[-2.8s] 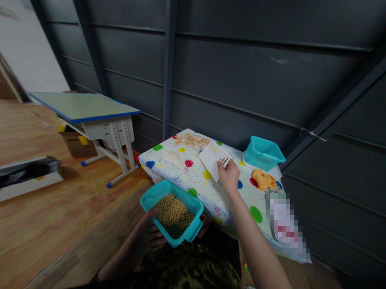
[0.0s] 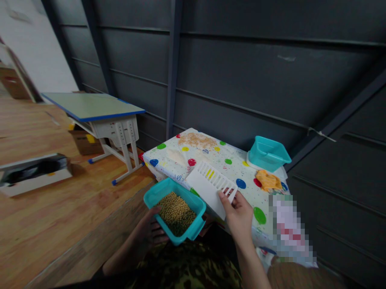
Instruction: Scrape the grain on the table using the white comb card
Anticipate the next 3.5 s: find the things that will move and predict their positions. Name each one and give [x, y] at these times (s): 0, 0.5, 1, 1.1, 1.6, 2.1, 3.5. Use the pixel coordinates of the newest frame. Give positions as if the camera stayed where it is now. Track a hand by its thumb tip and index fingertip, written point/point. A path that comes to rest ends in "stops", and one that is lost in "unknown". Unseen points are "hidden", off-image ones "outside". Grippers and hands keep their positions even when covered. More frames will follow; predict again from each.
white comb card: [211, 187] [232, 170] [215, 147] [214, 148] [212, 147] [215, 147] [218, 149]
right hand: [221, 192]/[221, 195] [238, 176]/[243, 176] [224, 152]/[224, 153] [221, 151]/[221, 152] [219, 150]/[219, 151] [222, 151]/[222, 151] [225, 152]/[225, 152]

